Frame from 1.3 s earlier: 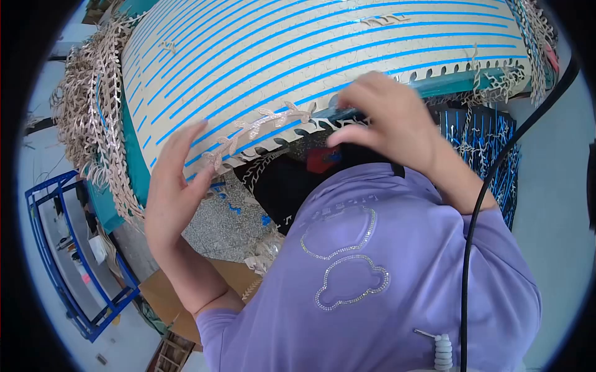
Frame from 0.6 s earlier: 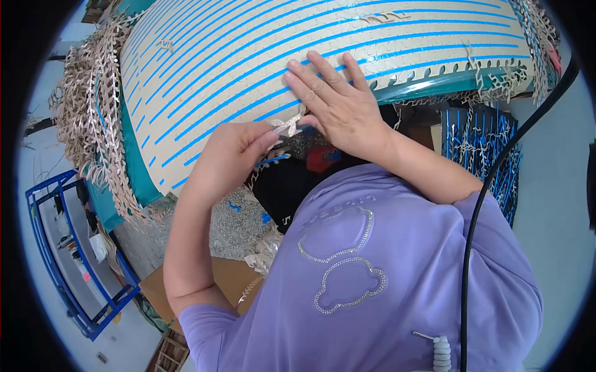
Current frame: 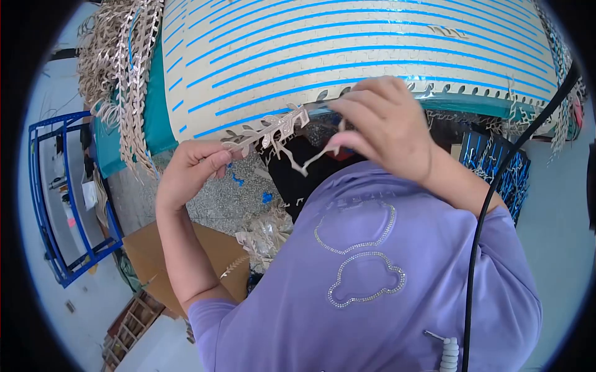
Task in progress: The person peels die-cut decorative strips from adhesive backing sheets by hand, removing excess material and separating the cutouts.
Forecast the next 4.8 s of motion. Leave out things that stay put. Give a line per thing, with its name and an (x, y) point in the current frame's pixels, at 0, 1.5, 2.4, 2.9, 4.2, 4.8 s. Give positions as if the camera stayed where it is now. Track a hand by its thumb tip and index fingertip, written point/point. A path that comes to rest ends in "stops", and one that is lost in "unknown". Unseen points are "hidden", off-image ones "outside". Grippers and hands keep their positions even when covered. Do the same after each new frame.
metallic leaf strip: (268, 133) (281, 153) (286, 130) (275, 136) (192, 130) (177, 158)
left hand: (230, 154)/(236, 159) (248, 169)/(247, 148) (278, 120)/(275, 131) (264, 130)/(261, 135) (169, 159)/(173, 167) (172, 166)/(181, 166)
right hand: (342, 145)/(336, 101) (359, 166)/(347, 138) (302, 138)/(300, 149) (351, 179)/(342, 156) (301, 63)/(288, 53) (193, 155)/(176, 139)

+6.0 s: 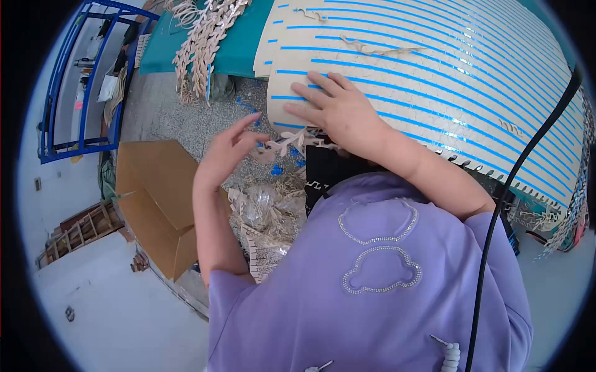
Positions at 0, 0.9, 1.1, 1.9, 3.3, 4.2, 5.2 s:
metallic leaf strip: (287, 142) (287, 142) (280, 173) (280, 173) (446, 61) (455, 59) (440, 54)
beige sheet corner offcut: hidden (261, 143) (263, 143) (196, 158) (247, 148) hidden hidden
left hand: (258, 134)/(260, 136) (232, 148)/(239, 157) (245, 155)/(252, 161) (193, 187)/(199, 177) (238, 170)/(247, 154) (244, 185)/(249, 187) (184, 100)/(187, 98)
right hand: (323, 123)/(292, 105) (320, 119)/(308, 97) (298, 166)/(300, 123) (352, 96)/(357, 85) unknown

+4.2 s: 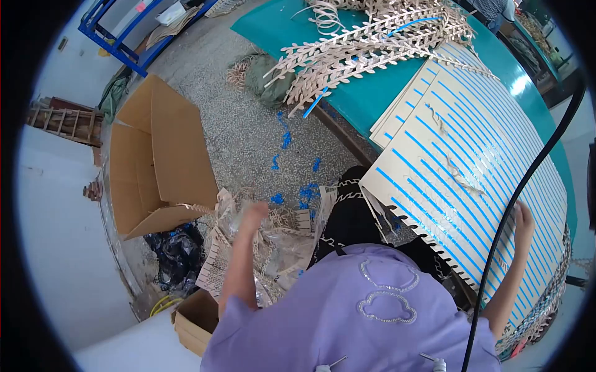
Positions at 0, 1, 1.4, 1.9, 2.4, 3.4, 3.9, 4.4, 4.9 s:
metallic leaf strip: (494, 205) (496, 206) (497, 181) (487, 291) (541, 314) hidden hidden hidden hidden
thin beige scrap strip: (458, 177) (458, 177) (458, 177) hidden hidden hidden (475, 192) (460, 185) hidden
left hand: (266, 206)/(267, 210) (315, 115)/(318, 115) (464, 205)/(461, 209) (529, 183)/(522, 200) (578, 248)/(564, 237) (488, 231)/(498, 211) (492, 239)/(500, 217) (468, 215)/(478, 186) (471, 203)/(481, 174)
right hand: (518, 207)/(518, 202) (505, 233)/(503, 222) (504, 245)/(491, 233) outside (511, 356)/(511, 354) unknown

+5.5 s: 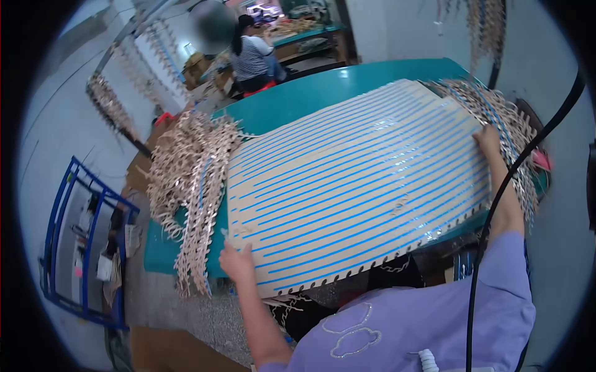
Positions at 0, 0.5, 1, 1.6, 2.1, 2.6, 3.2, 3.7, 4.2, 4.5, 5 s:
beige die-cut sheet with blue stripes: (363, 200) (369, 189) (377, 192) (359, 168) (365, 207) (347, 217) (350, 222) (350, 216) (361, 218) stops
metallic leaf strip: hidden hidden hidden hidden hidden hidden (318, 280) (330, 280) (330, 268) (328, 278) (388, 241)
jagged beige waste strip: hidden hidden hidden hidden hidden hidden hidden hidden (295, 303) (304, 299) (319, 293)
left hand: (250, 247)/(227, 243) (251, 239)/(232, 243) (253, 235)/(236, 239) (192, 209)/(197, 208) (237, 234)/(241, 237) (251, 290)/(256, 289) (259, 298)/(263, 290) (265, 295)/(265, 285) (256, 300)/(242, 297) (316, 291)/(303, 282) (284, 294)/(282, 296)
right hand: (476, 133)/(484, 132) (509, 138)/(511, 140) (547, 167)/(544, 164) (518, 135)/(520, 137) (481, 143)/(487, 135) (348, 209)/(345, 203) (277, 296)/(280, 291) (270, 288)/(279, 287) (349, 251)/(359, 258) (342, 267)/(351, 274) (416, 212)/(422, 221)

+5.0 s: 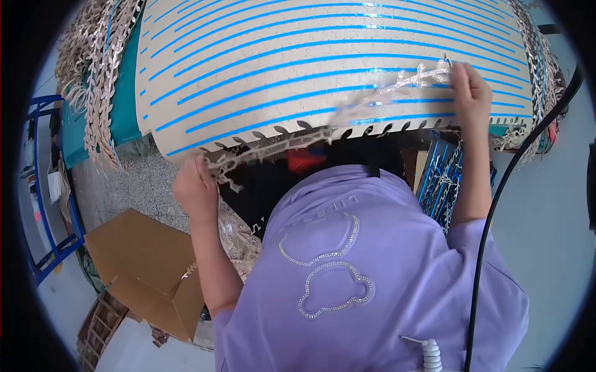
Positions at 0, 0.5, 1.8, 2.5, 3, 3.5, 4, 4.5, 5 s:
metallic leaf strip: (391, 89) (389, 104) (371, 124) (461, 126) (449, 139) (443, 182) (462, 122) (488, 134) (490, 134)
jagged beige waste strip: (265, 151) (242, 146) (334, 134) (387, 126) (455, 149) (413, 144) (417, 135) (451, 136) (442, 161)
left hand: (209, 157)/(207, 159) (325, 135)/(309, 128) (332, 111)/(351, 126) (341, 108)/(355, 115) (436, 181)/(437, 136) (422, 152)/(412, 151) (398, 142)/(380, 145) (426, 167)/(423, 135) (447, 140)/(436, 147)
right hand: (452, 69)/(453, 87) (445, 80)/(453, 92) (389, 126)/(399, 122) (500, 137)/(499, 139) (482, 152)/(480, 156) (460, 162)/(463, 157) (492, 127)/(492, 125) (505, 145)/(498, 151) (502, 147)/(500, 153)

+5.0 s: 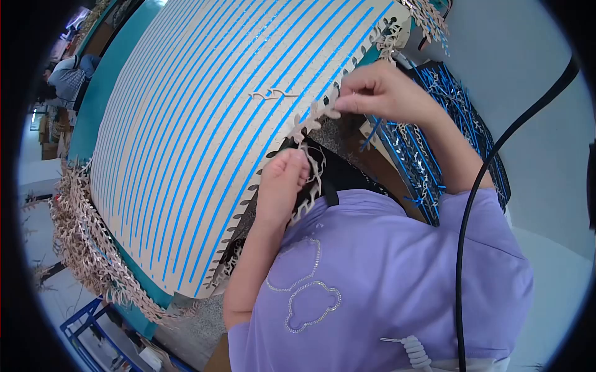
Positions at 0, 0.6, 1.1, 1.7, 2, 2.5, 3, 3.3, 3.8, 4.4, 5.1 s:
metallic leaf strip: (317, 113) (327, 86) (372, 104) (352, 98) (367, 58) (498, 20) hidden hidden (561, 69) (368, 83) (173, 168)
jagged beige waste strip: (312, 177) (323, 143) (331, 118) (344, 106) (361, 88) (394, 56) stops
left hand: (303, 154)/(307, 163) (280, 142)/(260, 109) (290, 147)/(268, 109) (345, 118)/(329, 114) (334, 108)/(324, 110) (317, 113)/(307, 118) (286, 122)/(260, 73) (444, 27)/(412, 4) (371, 17)/(355, 19) (343, 10)/(355, 18) (83, 253)/(83, 236)
right hand: (338, 107)/(354, 105) (364, 49)/(365, 50) (409, 103)/(405, 97) (362, 104)/(359, 121) (388, 48)/(390, 51) (540, 28)/(539, 32) unknown

